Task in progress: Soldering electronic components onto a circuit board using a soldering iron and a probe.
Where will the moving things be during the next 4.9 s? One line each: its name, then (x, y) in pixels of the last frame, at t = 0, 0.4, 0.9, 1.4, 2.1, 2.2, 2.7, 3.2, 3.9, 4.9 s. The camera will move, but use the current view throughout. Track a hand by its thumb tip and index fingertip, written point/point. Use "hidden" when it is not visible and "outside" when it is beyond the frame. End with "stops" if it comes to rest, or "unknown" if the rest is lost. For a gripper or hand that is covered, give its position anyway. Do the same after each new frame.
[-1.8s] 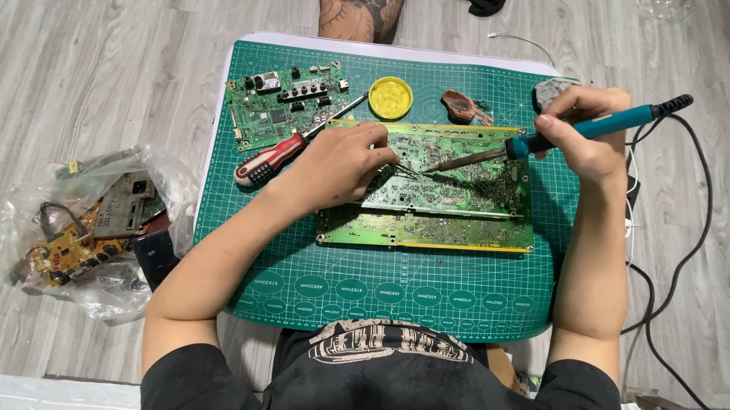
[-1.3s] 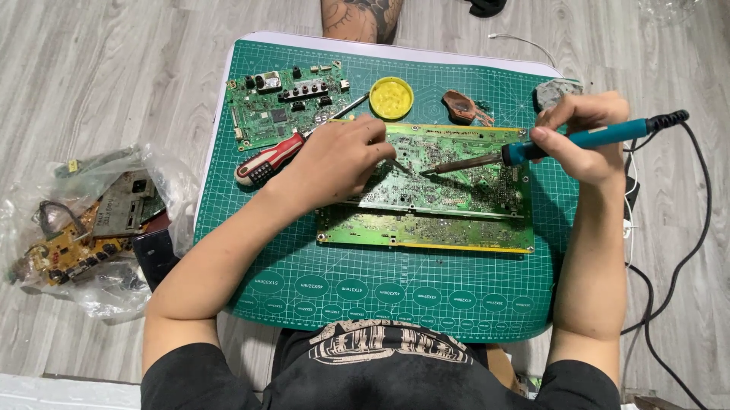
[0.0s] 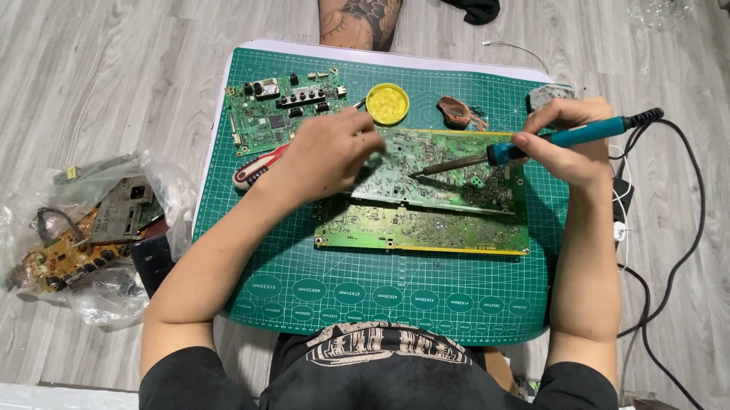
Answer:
teal soldering iron: (536, 145) (534, 150) (542, 132) (547, 143) (545, 145) (551, 140) (629, 112) (640, 122) stops
metal tweezers: (378, 148) (373, 132) (361, 120) (365, 118) (364, 120) (364, 121) (360, 120) (356, 137) (370, 136) (374, 136)
left hand: (369, 148)/(378, 146) (355, 131)/(368, 125) (340, 125)/(350, 104) (352, 124)/(354, 111) (355, 125)/(355, 115) (355, 125)/(355, 115) (352, 121)/(353, 115) (348, 128)/(348, 128) (359, 129)/(370, 128) (359, 133)/(372, 130)
right hand: (517, 141)/(528, 138) (517, 145)/(528, 145) (519, 122)/(531, 122) (526, 134)/(537, 135) (525, 132)/(538, 136) (535, 126)/(542, 130) (690, 71)/(674, 87) (701, 78)/(681, 83) (694, 78)/(676, 78) (692, 75)/(690, 79)

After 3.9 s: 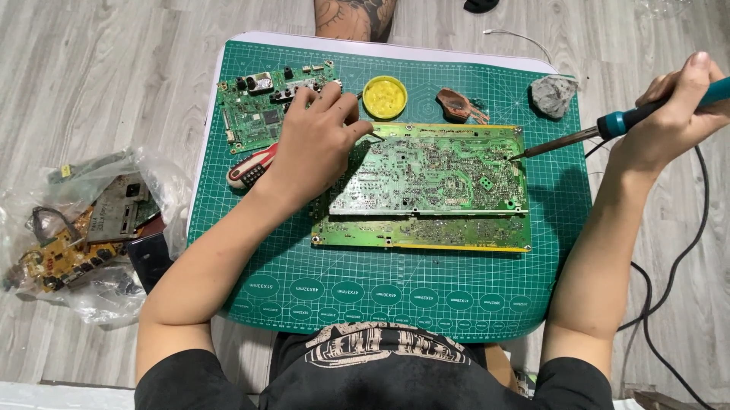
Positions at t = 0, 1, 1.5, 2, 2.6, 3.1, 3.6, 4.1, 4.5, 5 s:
teal soldering iron: (643, 114) (642, 109) (638, 105) (635, 108) (642, 107) (647, 105) (648, 107) (650, 108) (654, 110) (625, 115)
left hand: (354, 124)/(365, 123) (354, 128)/(368, 124) (354, 130)/(365, 132) (353, 128)/(365, 130) (354, 124)/(366, 123) (362, 124)/(379, 103) (371, 131)/(381, 118) (371, 127)/(379, 117) (363, 130)/(372, 120) (365, 126)/(363, 123)
right hand: (703, 66)/(684, 67) (701, 63)/(698, 67) (686, 55)/(678, 71) (679, 56)/(657, 81) (691, 58)/(671, 75) (697, 53)/(669, 79) (693, 58)/(675, 74) (699, 56)/(672, 78) (701, 61)/(684, 88) (665, 65)/(647, 87)

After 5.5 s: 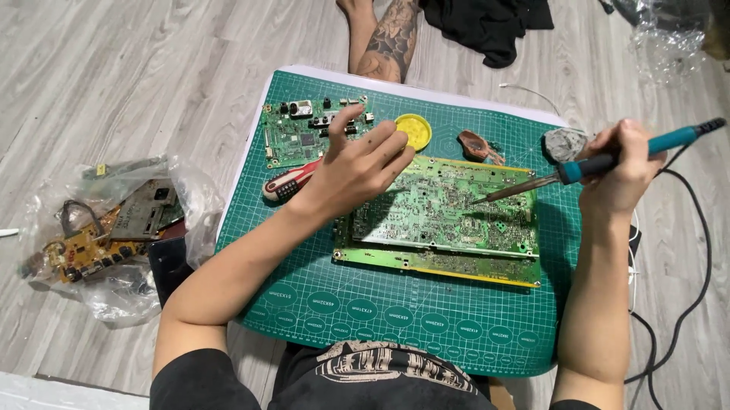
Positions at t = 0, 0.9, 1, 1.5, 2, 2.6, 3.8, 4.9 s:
teal soldering iron: (600, 163) (583, 183) (580, 183) (586, 178) (591, 176) (597, 178) (614, 168) (612, 177)
left hand: (404, 140)/(407, 147) (393, 155)/(398, 140) (393, 156)/(397, 144) (398, 173)/(391, 167) (388, 156)/(386, 156) (389, 160)/(382, 164) (389, 158)/(386, 159) (381, 165)/(388, 162)
right hand: (630, 124)/(607, 143) (563, 176)/(572, 175) (558, 181)/(568, 176) (566, 167)/(571, 166) (577, 158)/(577, 165) (583, 156)/(587, 166) (609, 140)/(608, 154) (628, 145)/(611, 165)

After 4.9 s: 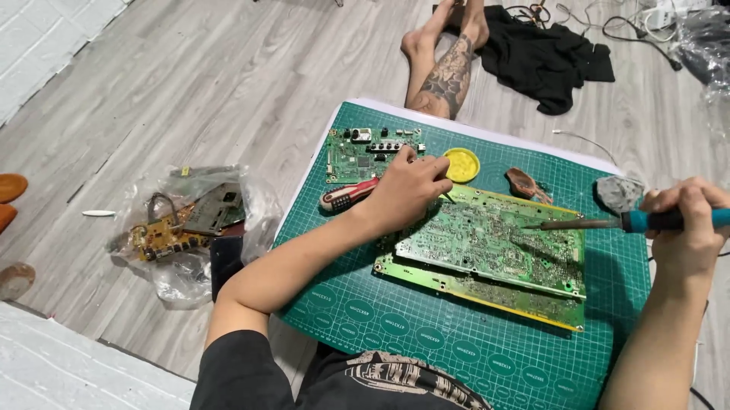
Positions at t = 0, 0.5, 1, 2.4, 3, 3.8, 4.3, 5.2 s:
left hand: (433, 185)/(440, 183) (435, 185)/(440, 185) (435, 190)/(438, 185) (448, 199)/(447, 184) (452, 207)/(443, 190) (438, 193)/(447, 184) (439, 189)/(447, 183) (441, 195)/(440, 193)
right hand: (689, 190)/(669, 208) (686, 193)/(671, 211) (681, 194)/(668, 212) (680, 190)/(670, 210) (674, 193)/(668, 211) (670, 191)/(662, 208) stops

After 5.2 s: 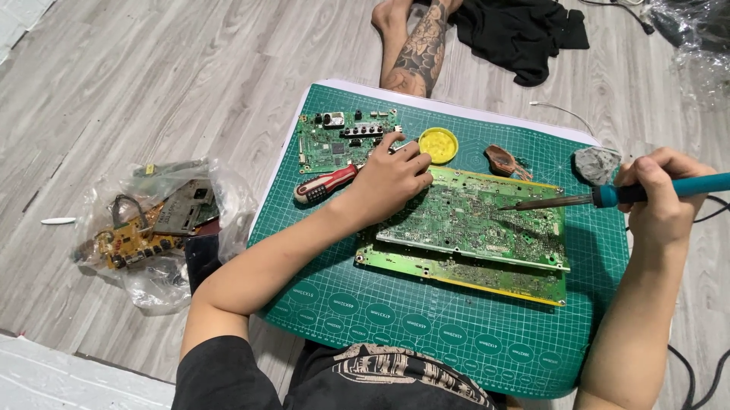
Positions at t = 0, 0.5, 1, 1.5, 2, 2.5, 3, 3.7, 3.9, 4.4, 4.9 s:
metal tweezers: hidden hidden hidden (424, 171) (425, 167) (422, 169) (419, 169) (423, 158) (424, 158) (420, 151) (422, 152)
left hand: (421, 177)/(420, 176) (426, 174)/(423, 179) (426, 166)/(425, 166) (424, 169)/(439, 140) (425, 176)/(434, 149) (423, 178)/(432, 175) (422, 179)/(433, 176) (427, 175)/(436, 170) (431, 174)/(437, 170) (426, 171)/(433, 163) (427, 172)/(432, 163)
right hand: (644, 162)/(634, 178) (647, 159)/(642, 177) (654, 163)/(650, 180) (660, 164)/(658, 181) (663, 162)/(659, 179) (661, 162)/(655, 180) (662, 163)/(655, 181) (681, 160)/(652, 184) (681, 162)/(650, 185) stops

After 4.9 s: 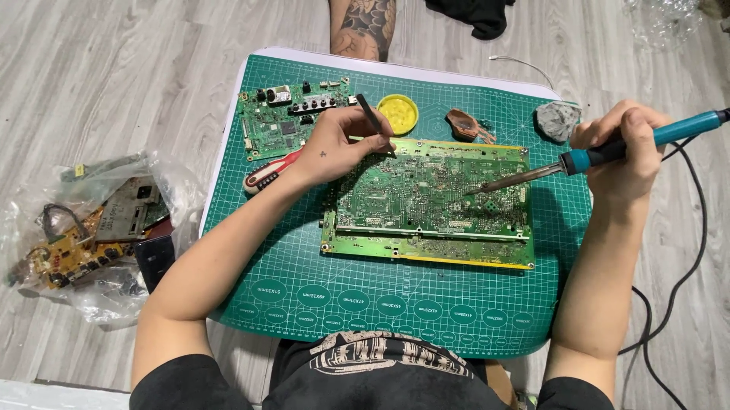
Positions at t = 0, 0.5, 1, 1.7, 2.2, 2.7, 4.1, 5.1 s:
teal soldering iron: (609, 150) (607, 152) (609, 153) (610, 153) (611, 153) (609, 151) (570, 150) (569, 162)
metal tweezers: (375, 123) (368, 116) (364, 111) (383, 131) (387, 137) (386, 158) (388, 153) (410, 167)
green circuit board with silver edge: (432, 195) (437, 189) (446, 187) (433, 195) stops
left hand: (384, 145)/(388, 135) (379, 135)/(382, 127) (378, 131)/(380, 120) (388, 145)/(399, 136) (390, 152)/(401, 143) (388, 166)/(407, 169) (398, 166)/(399, 150) (392, 168)/(420, 163)
right hand: (636, 113)/(606, 142) (632, 117)/(607, 144) (639, 117)/(612, 146) (637, 118)/(611, 146) (640, 117)/(612, 146) (637, 115)/(611, 143) (553, 134)/(557, 140) (547, 152)/(555, 158)

